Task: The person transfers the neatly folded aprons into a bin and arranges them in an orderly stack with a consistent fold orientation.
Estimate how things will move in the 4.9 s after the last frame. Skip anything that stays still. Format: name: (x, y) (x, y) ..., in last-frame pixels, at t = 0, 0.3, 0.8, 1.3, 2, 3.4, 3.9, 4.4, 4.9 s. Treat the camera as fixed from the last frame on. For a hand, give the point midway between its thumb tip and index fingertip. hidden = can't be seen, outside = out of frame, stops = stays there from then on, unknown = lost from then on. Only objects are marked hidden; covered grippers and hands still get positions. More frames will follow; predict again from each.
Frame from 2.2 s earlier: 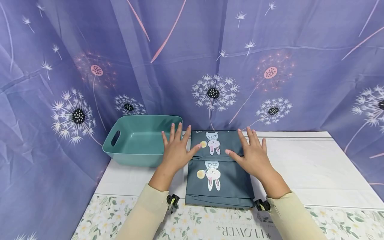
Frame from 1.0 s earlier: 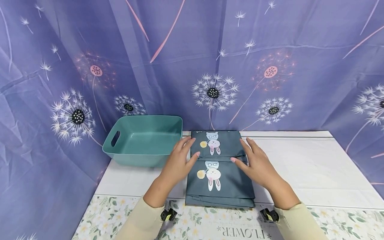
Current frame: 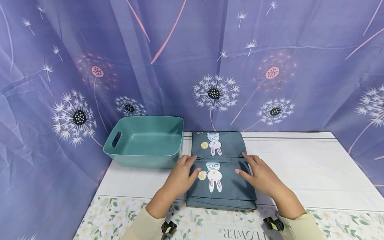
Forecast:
left hand: (200, 163) (198, 164) (195, 167) (192, 170) (192, 171) (194, 172) (195, 170) (194, 166) (194, 165)
right hand: (241, 161) (242, 163) (245, 168) (248, 174) (248, 178) (249, 175) (250, 175) (249, 171) (250, 169)

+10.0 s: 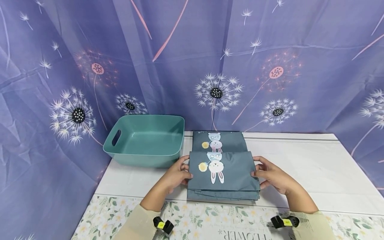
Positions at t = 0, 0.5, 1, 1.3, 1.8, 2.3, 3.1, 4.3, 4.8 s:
folded gray-blue apron with bunny print: (223, 175) (223, 174) (224, 173) (224, 172) (225, 171) (226, 168) (223, 164) (213, 159) (209, 158)
left hand: (193, 166) (193, 164) (193, 163) (193, 163) (194, 162) (193, 158) (190, 153) (181, 148) (176, 147)
right hand: (252, 166) (253, 166) (253, 164) (254, 164) (255, 162) (257, 159) (255, 156) (247, 152) (243, 151)

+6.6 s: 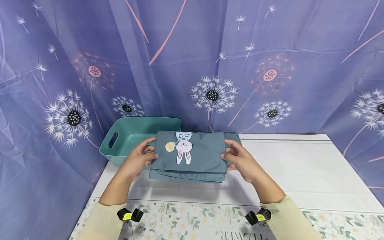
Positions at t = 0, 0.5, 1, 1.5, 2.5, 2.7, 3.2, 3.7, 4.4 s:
folded gray-blue apron with bunny print: (189, 155) (184, 154) (180, 152) (176, 151) (168, 147) (166, 147) (162, 147) (159, 146) (154, 141)
left hand: (158, 147) (153, 145) (150, 144) (146, 142) (139, 139) (138, 138) (134, 138) (131, 137) (126, 133)
right hand: (225, 148) (220, 147) (216, 146) (212, 144) (204, 142) (202, 142) (198, 141) (194, 139) (189, 134)

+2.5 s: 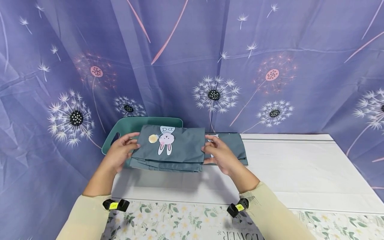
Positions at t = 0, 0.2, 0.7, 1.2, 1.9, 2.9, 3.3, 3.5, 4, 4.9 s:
folded gray-blue apron with bunny print: (170, 147) (168, 147) (164, 147) (160, 146) (156, 141) (149, 136) (147, 135) (147, 135) stops
left hand: (141, 139) (140, 138) (136, 138) (133, 137) (128, 133) (122, 128) stops
right hand: (206, 142) (204, 142) (199, 141) (196, 139) (191, 134) (183, 130) (181, 129) (179, 128) (176, 130) (176, 131)

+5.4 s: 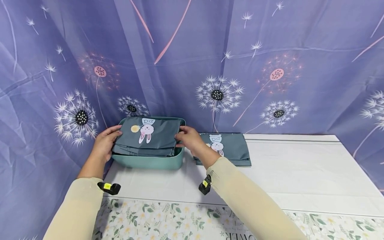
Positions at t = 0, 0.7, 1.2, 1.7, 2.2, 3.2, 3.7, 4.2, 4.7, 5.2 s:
folded gray-blue apron with bunny print: (148, 137) (154, 147) stops
left hand: (124, 128) (119, 127) (119, 126) (120, 126) (123, 126) (130, 126) (134, 128) (139, 129) (146, 130) (152, 133)
right hand: (179, 131) (171, 129) (172, 130) (172, 132) (173, 132) (177, 133) (181, 133) (187, 132) (192, 134) (197, 135)

